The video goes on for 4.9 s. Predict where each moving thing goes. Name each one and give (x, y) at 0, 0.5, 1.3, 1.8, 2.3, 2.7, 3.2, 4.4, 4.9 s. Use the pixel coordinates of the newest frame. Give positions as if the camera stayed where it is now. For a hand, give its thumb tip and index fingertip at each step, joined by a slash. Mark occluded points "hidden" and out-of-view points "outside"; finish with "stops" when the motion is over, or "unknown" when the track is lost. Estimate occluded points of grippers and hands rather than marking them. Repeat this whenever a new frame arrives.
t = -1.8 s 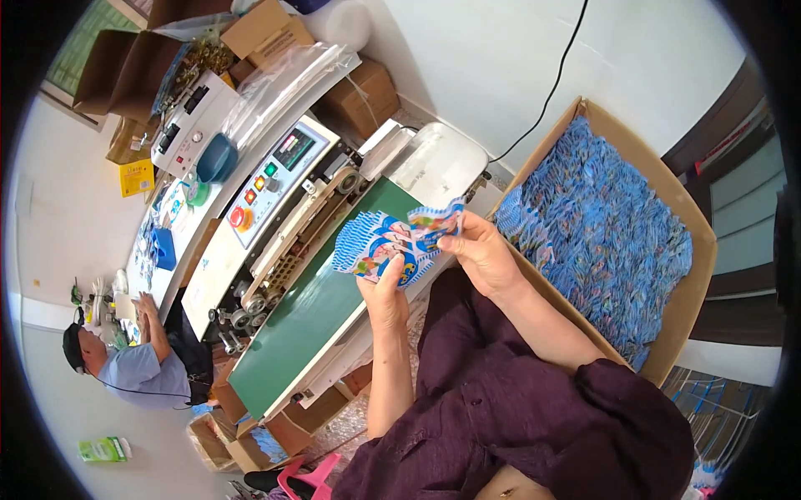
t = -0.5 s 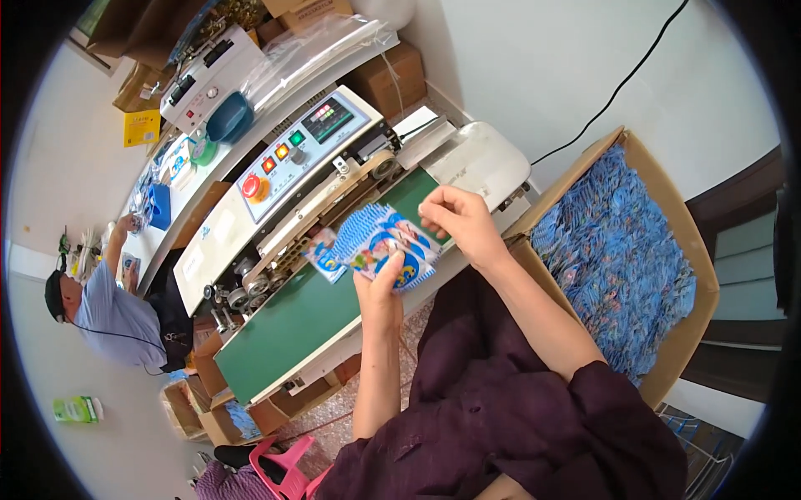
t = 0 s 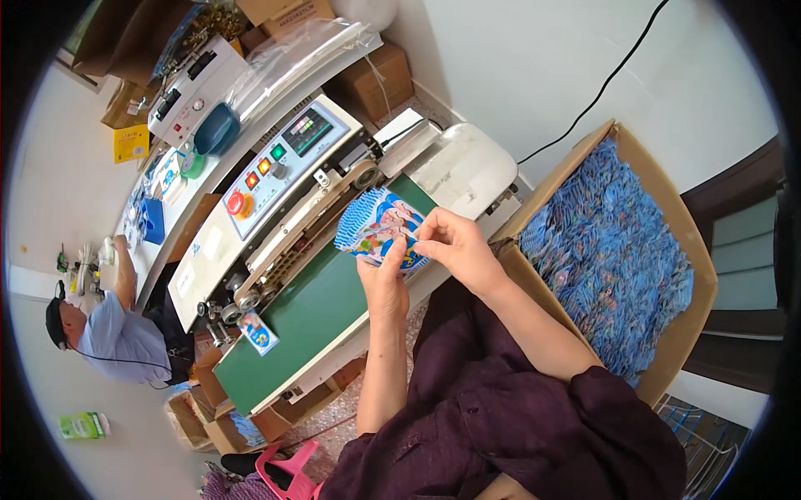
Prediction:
stack of blue printed packets: (380, 229) (368, 220) (352, 246) (354, 256) (341, 262) (364, 244) (359, 243) (349, 250) (355, 238)
blue printed packet: (393, 231) (407, 225) (414, 180) (399, 179) (335, 243) (279, 306) (279, 306) hidden hidden
blue printed packet: hidden hidden hidden hidden hidden (378, 244) (381, 222) hidden (254, 326)
blue printed packet: hidden hidden hidden hidden hidden hidden hidden (359, 254) (382, 221)
left hand: (400, 239)/(381, 222) (391, 248)/(371, 215) (370, 258)/(349, 235) (365, 271)/(347, 246) (355, 275)/(337, 252) (376, 254)/(361, 230) (385, 253)/(370, 228) (365, 255)/(348, 234) (380, 240)/(365, 224)
right hand: (416, 251)/(421, 239) (417, 235)/(406, 226) (419, 191)/(412, 182) (399, 186)/(400, 183) (380, 207)/(381, 205) (399, 226)/(406, 223) (395, 239)/(396, 223) (382, 226)/(385, 223) (403, 210)/(394, 209)

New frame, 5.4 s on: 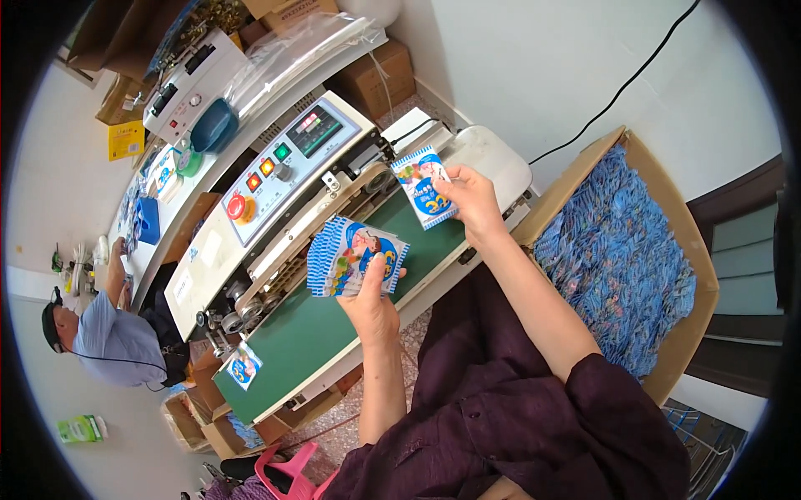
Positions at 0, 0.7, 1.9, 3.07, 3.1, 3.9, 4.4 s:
stack of blue printed packets: (357, 259) (344, 290) (364, 242) (339, 271) (340, 272) (371, 239) (357, 255)
blue printed packet: (424, 187) (339, 250) (339, 250) hidden hidden hidden hidden
blue printed packet: hidden hidden (396, 227) hidden hidden (243, 354) (243, 354)
blue printed packet: hidden hidden hidden hidden hidden (401, 229) (417, 188)
left hand: (378, 258)/(360, 242) (365, 292)/(346, 272) (395, 247)/(384, 226) (362, 271)/(347, 254) (361, 270)/(347, 254) (398, 247)/(383, 228) (373, 254)/(361, 238)
right hand: (434, 182)/(433, 179) (382, 215)/(395, 215) (415, 238)/(416, 228) (382, 217)/(383, 215) (386, 219)/(385, 218) (411, 240)/(414, 230) (421, 190)/(421, 190)

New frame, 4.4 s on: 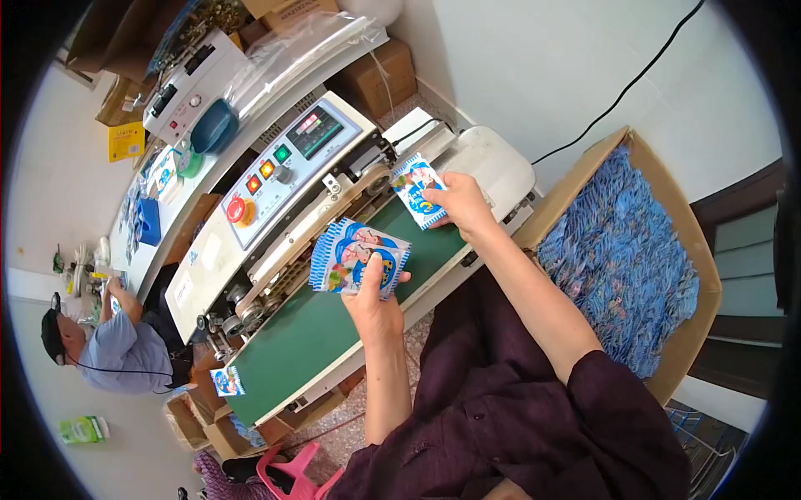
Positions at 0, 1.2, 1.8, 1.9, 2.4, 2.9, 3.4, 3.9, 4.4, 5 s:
stack of blue printed packets: (358, 259) (365, 251) (357, 264) (355, 267) (361, 267) (368, 257) (380, 245) (372, 244) (349, 266) (348, 268)
blue printed packet: (419, 191) (219, 392) (219, 392) (219, 392) hidden hidden hidden hidden hidden hidden
blue printed packet: hidden (400, 224) (407, 196) (392, 213) (303, 301) (303, 301) (303, 301) hidden hidden hidden
blue printed packet: hidden hidden hidden hidden (372, 268) (395, 244) (414, 228) (435, 199) (398, 210) (291, 310)
left hand: (374, 258)/(363, 242) (392, 253)/(383, 238) (379, 260)/(366, 242) (375, 264)/(362, 246) (384, 268)/(375, 255) (405, 261)/(390, 242) (410, 250)/(394, 230) (389, 250)/(376, 237) (360, 275)/(342, 258) (370, 267)/(358, 253)
right hand: (423, 192)/(424, 191) (418, 225)/(414, 223) (407, 199)/(406, 202) (389, 209)/(391, 214) (391, 243)/(396, 246) (415, 232)/(414, 229) (435, 216)/(427, 220) (441, 210)/(430, 206) (394, 207)/(392, 208) (397, 233)/(398, 235)

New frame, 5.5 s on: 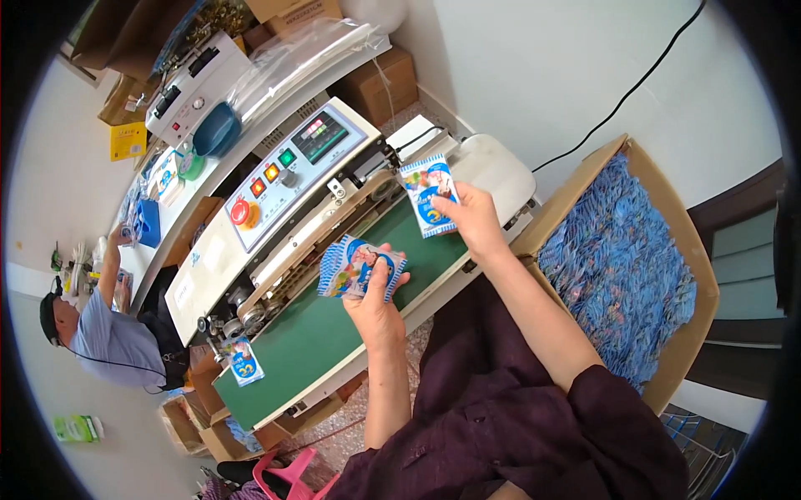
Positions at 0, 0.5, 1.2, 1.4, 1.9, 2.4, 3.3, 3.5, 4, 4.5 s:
stack of blue printed packets: (360, 267) (346, 294) (360, 269) (374, 262) (358, 280) (356, 285) (371, 262) (372, 258) (362, 266) (349, 279)
blue printed packet: (431, 195) (376, 234) (270, 343) (270, 343) (270, 343) hidden hidden hidden hidden hidden
blue printed packet: hidden hidden (387, 266) (420, 230) (391, 212) (263, 393) (263, 393) (263, 393) hidden hidden
blue printed packet: hidden hidden hidden hidden hidden hidden (387, 251) (394, 245) (420, 221) (416, 196)
left hand: (382, 262)/(370, 249) (366, 285)/(353, 271) (388, 267)/(382, 254) (395, 261)/(389, 249) (375, 273)/(363, 256) (373, 288)/(364, 270) (394, 267)/(385, 251) (395, 266)/(383, 250) (379, 263)/(374, 251) (359, 272)/(353, 261)
right hand: (432, 204)/(426, 199) (380, 222)/(386, 218) (411, 247)/(403, 244) (423, 231)/(412, 222) (398, 209)/(396, 212) (377, 253)/(379, 251) (416, 246)/(418, 245) (415, 248)/(414, 242) (430, 226)/(415, 219) (413, 193)/(411, 199)

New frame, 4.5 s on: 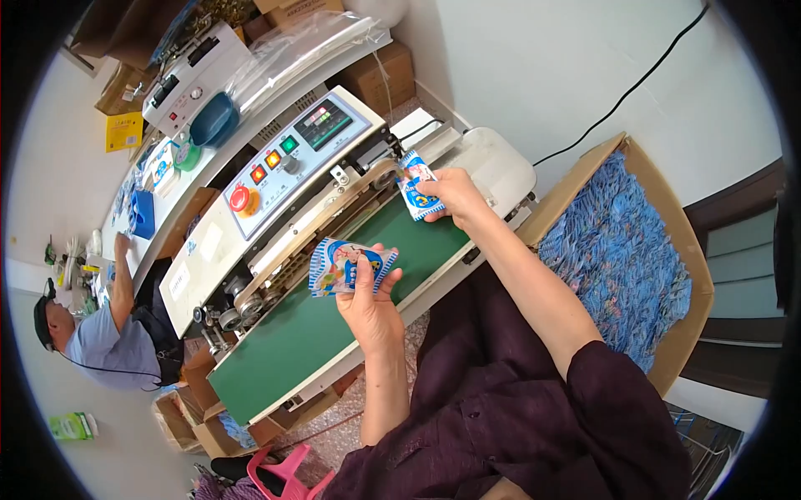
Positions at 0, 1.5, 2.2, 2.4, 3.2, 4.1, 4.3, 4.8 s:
stack of blue printed packets: (350, 267) (388, 245) hidden hidden hidden hidden hidden hidden
blue printed packet: (418, 186) (231, 364) hidden hidden hidden hidden hidden hidden
blue printed packet: hidden (411, 228) (411, 186) (383, 217) (261, 337) hidden hidden hidden
blue printed packet: hidden hidden (355, 272) (345, 279) (406, 264) (380, 222) (452, 386) (452, 386)
left hand: (361, 260)/(355, 249) (410, 247)/(407, 230) (366, 268)/(366, 251) (359, 273)/(357, 255) (397, 266)/(396, 271) (368, 265)/(365, 250) (354, 280)/(349, 265) (424, 266)/(424, 253)
right hand: (414, 184)/(412, 189) (420, 230)/(412, 216) (406, 188)/(403, 190) (376, 210)/(378, 207) (412, 264)/(400, 253) (384, 211)/(382, 215) (385, 223)/(385, 214) (578, 306)/(572, 302)

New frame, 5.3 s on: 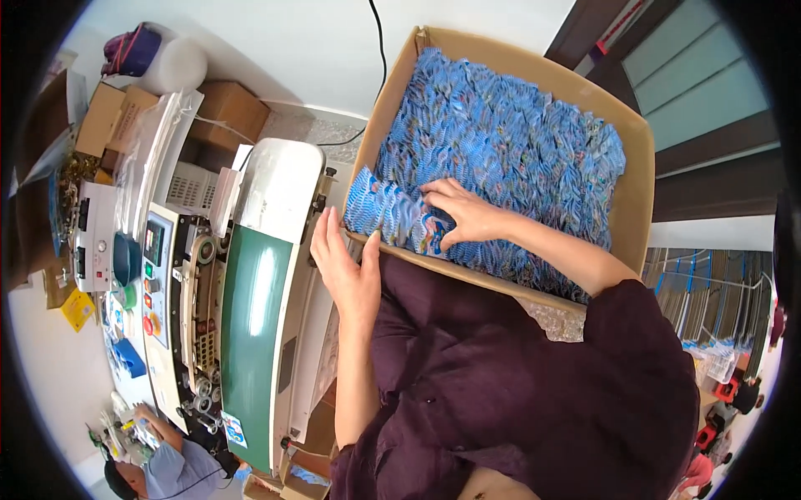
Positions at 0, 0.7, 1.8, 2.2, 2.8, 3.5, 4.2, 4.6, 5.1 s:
stack of blue printed packets: (398, 212) (390, 215) (395, 214) (393, 220) (417, 198) (271, 168) (280, 179) (276, 192) (258, 294)
left hand: (370, 238)/(337, 214) (371, 228)/(339, 206) (369, 230)/(338, 205) (366, 229)/(339, 206) (376, 235)/(341, 203) (291, 192)/(248, 178) (295, 203)/(250, 179) (288, 243)/(248, 194) (273, 308)/(256, 286)
right hand: (445, 248)/(426, 201) (427, 252)/(415, 216) (424, 249)/(417, 220) (424, 251)/(397, 220) (420, 211)/(392, 182) (275, 195)/(254, 159) (294, 208)/(260, 175) (285, 225)/(261, 198) (284, 325)/(259, 278)

